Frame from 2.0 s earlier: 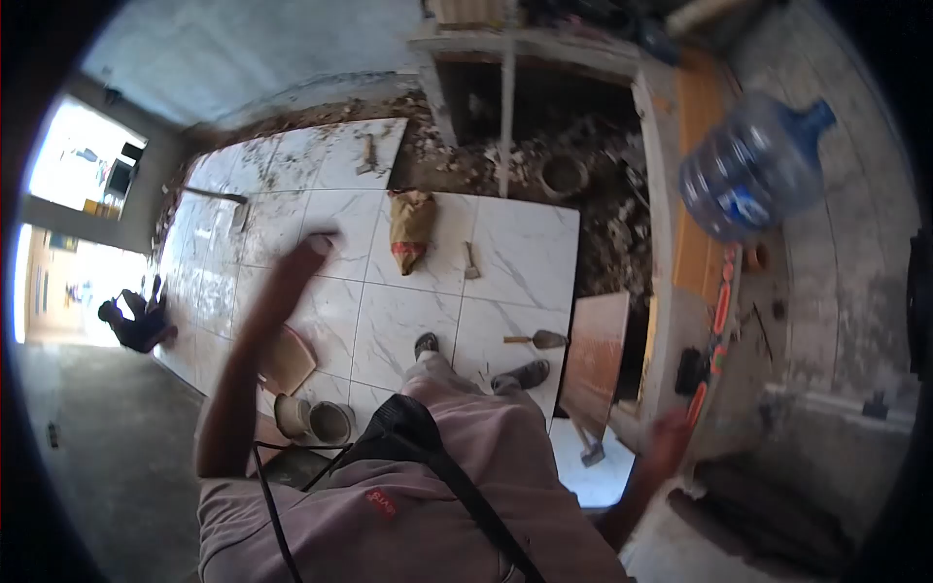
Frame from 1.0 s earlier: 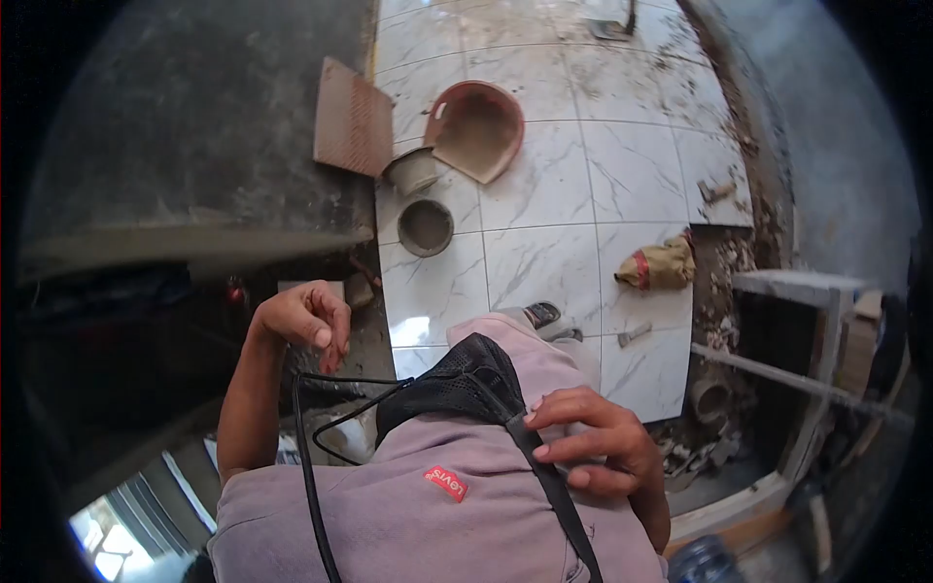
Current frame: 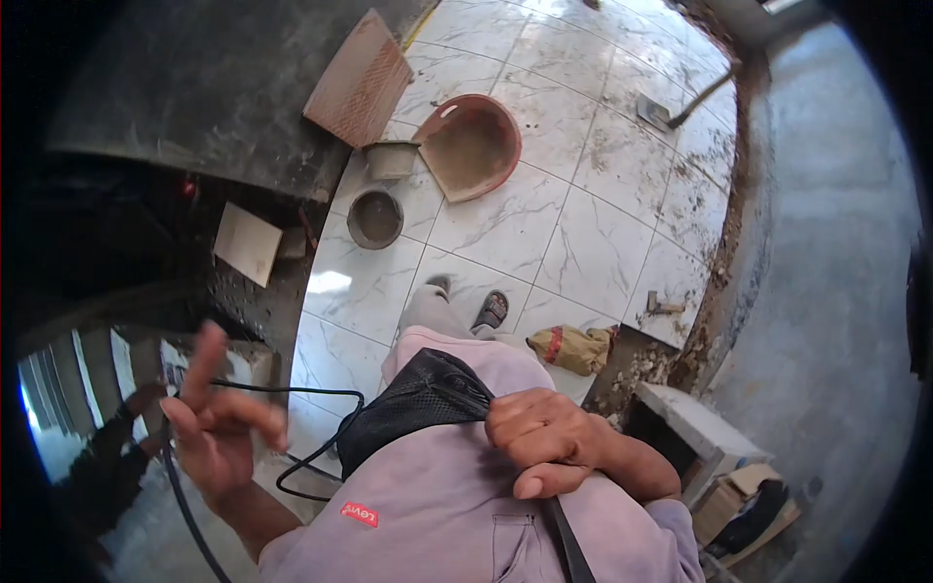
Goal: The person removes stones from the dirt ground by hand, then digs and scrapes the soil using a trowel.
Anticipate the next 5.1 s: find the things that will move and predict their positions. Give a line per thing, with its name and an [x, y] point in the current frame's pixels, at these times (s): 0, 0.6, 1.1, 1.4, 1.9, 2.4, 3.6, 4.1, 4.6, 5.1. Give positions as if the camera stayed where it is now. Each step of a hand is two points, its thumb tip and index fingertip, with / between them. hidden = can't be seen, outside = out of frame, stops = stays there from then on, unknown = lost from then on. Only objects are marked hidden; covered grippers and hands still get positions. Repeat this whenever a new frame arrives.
left hand: [154, 412]/[213, 350] [62, 172]/[83, 136] [49, 304]/[68, 261] unknown
right hand: [517, 493]/[548, 458] [206, 317]/[207, 303] [145, 358]/[154, 344] unknown

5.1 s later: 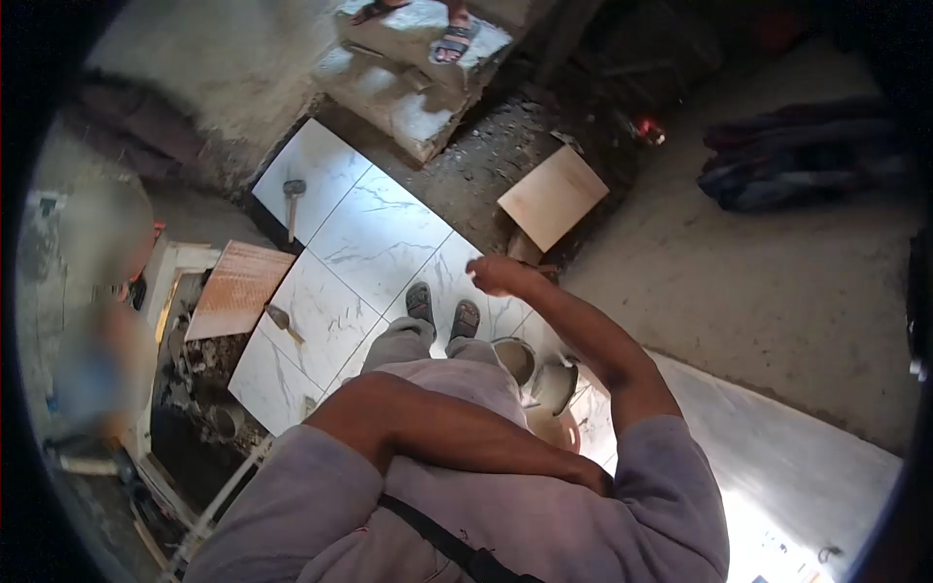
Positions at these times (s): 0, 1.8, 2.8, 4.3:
square beige tile: [553, 197] [553, 197] [312, 352] [106, 454]
left hand: [584, 530]/[586, 513] [413, 417]/[406, 419] [327, 473]/[329, 465] [347, 537]/[354, 531]
right hand: [478, 281]/[471, 272] [561, 210]/[561, 217] [321, 391]/[326, 380] [101, 454]/[100, 444]

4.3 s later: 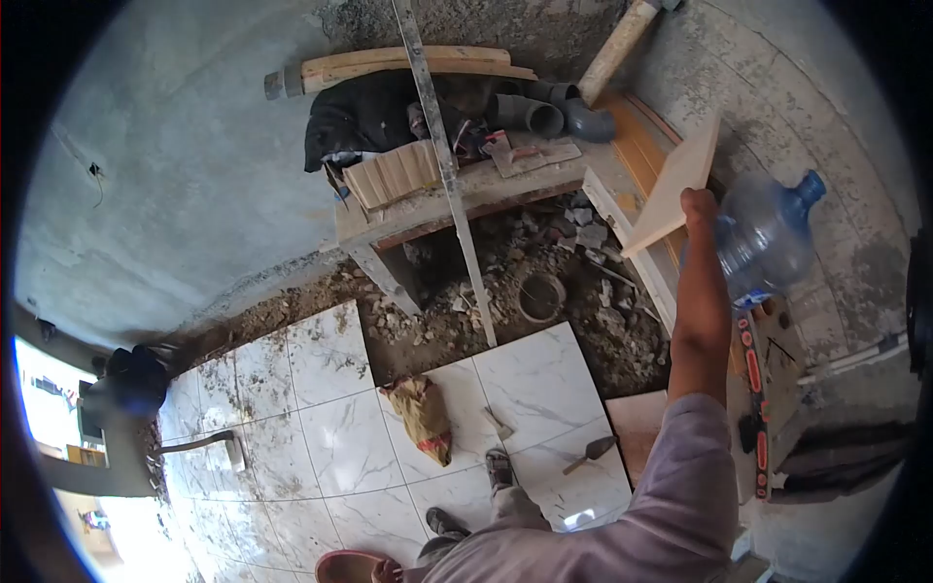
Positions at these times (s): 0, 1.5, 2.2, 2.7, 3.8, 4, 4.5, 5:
square beige tile: [674, 187] [636, 163] [671, 222] [671, 222] hidden hidden hidden hidden
wooden-handled trowel: [592, 453] [592, 453] [592, 453] [592, 453] [592, 453] [592, 453] [575, 559] outside
left hand: [389, 557]/[391, 556] [407, 532]/[408, 532] [435, 562]/[432, 558] [446, 557]/[442, 553] [497, 557]/[502, 537] [501, 542]/[503, 521] [505, 545]/[512, 529] outside
right hand: [688, 191]/[695, 198] [623, 195]/[628, 189] [537, 516]/[537, 512] [505, 577]/[506, 568] [572, 496]/[577, 497] [568, 468]/[578, 471] [560, 571]/[551, 569] outside

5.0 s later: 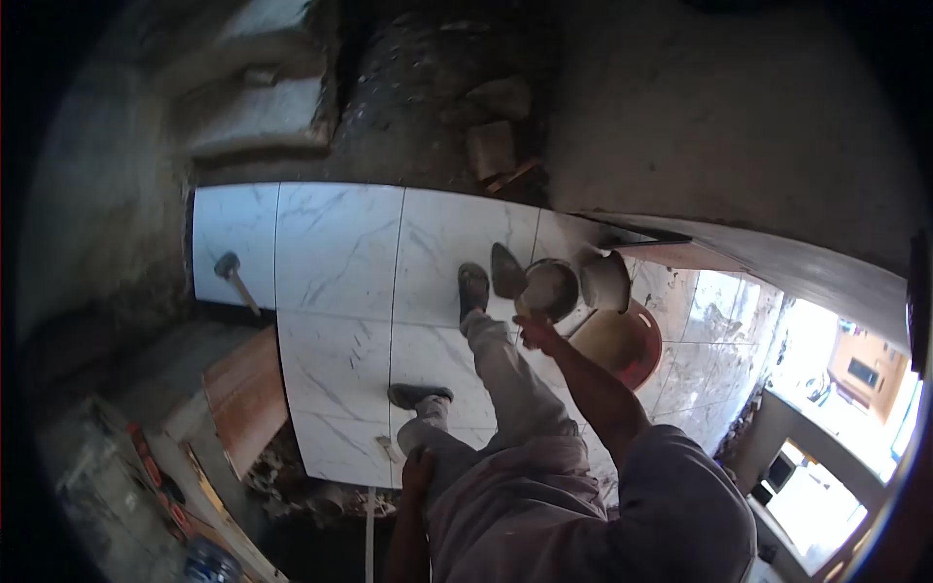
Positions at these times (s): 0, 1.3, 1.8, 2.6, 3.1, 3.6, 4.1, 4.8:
wooden-handled trowel: [512, 284] [383, 94] [366, 84] [332, 120] [321, 126] [317, 128] [332, 123] [337, 116]
flat triangular stone: [500, 98] [500, 98] [501, 97] [455, 89] [379, 93] stops
flat rectangular stone: [491, 149] [491, 149] [491, 149] [491, 149] [491, 149] [492, 151] [481, 156] [402, 36]
left hand: [428, 449]/[421, 442] [418, 98]/[416, 101] [404, 87]/[402, 88] [363, 102]/[370, 102] [361, 109]/[368, 105] [355, 112]/[369, 105] [372, 104]/[382, 101] [381, 103]/[388, 100]
right hand: [513, 315]/[520, 325] [515, 111]/[528, 112] [520, 94]/[521, 97] [478, 86]/[487, 73] [445, 104]/[448, 91] [500, 146]/[509, 148] [488, 154]/[494, 146] [430, 55]/[430, 54]

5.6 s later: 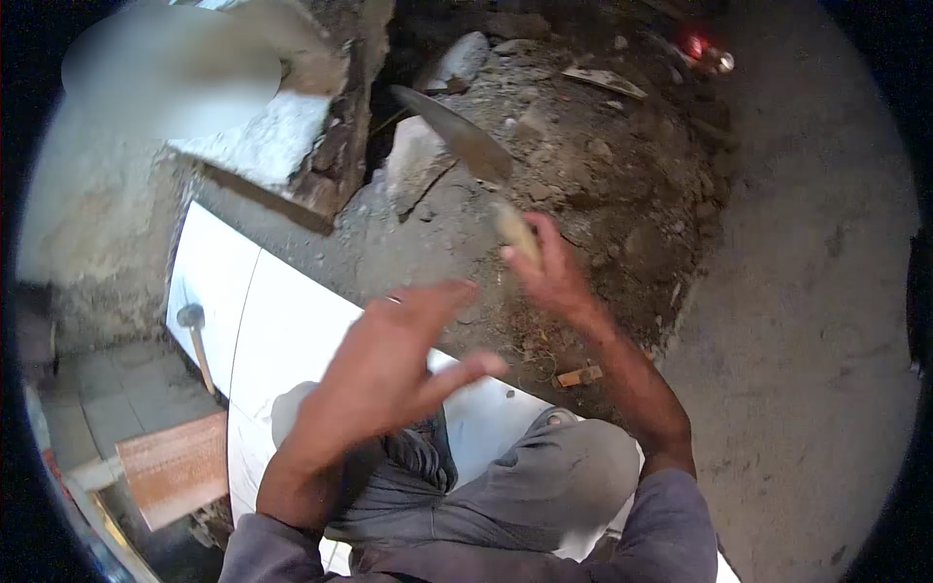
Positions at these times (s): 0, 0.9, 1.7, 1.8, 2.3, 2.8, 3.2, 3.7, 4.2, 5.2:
wooden-handled trowel: [481, 168] [465, 211] [575, 142] [590, 155] [617, 182] [517, 99] [506, 119] [519, 236] [481, 249] [481, 249]
chunky brown stone: [536, 117] [536, 117] [536, 117] [536, 117] [536, 117] [536, 117] [536, 117] [536, 117] [527, 129] [558, 272]
left hand: [493, 372]/[464, 290] [452, 460]/[474, 369] [504, 440]/[518, 353] [508, 448]/[526, 361] [528, 445]/[540, 366] [524, 434]/[530, 358] [507, 409]/[508, 328] [508, 444]/[523, 360] [496, 446]/[496, 358] [501, 476]/[516, 393]
right hand: [506, 253]/[521, 222] [469, 236]/[465, 231] [595, 172]/[595, 154] [609, 198]/[613, 173] [617, 231]/[633, 209] [539, 121]/[541, 113] [538, 139]/[530, 122] [559, 259]/[556, 236] [507, 151]/[505, 136] [609, 298]/[608, 277]

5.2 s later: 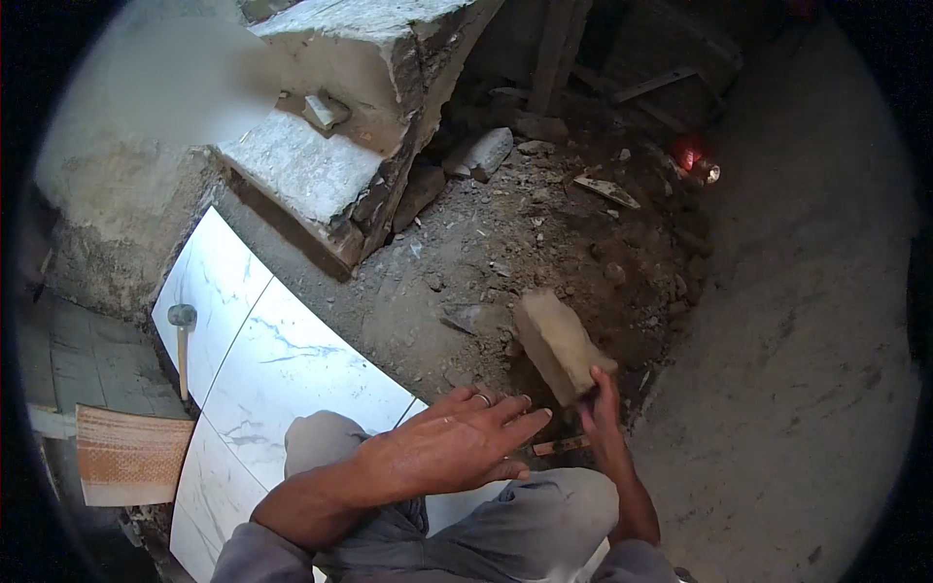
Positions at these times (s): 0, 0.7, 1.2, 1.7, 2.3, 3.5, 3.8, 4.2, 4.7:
wooden-handled trowel: [478, 321] [478, 321] [541, 317] [603, 360] [605, 302] [610, 330] [619, 340] [627, 357] [627, 357]
small orange wooden strip: [563, 445] [563, 445] [563, 445] [563, 445] [563, 445] [563, 445] [563, 445] [581, 441] hidden
right hand: [594, 371]/[593, 356] [535, 342]/[535, 319] [560, 372]/[567, 350] [569, 395]/[589, 390] [603, 339]/[616, 321] [614, 361]/[611, 331] [614, 362]/[620, 342] [591, 439]/[595, 431] [635, 362]/[618, 344]

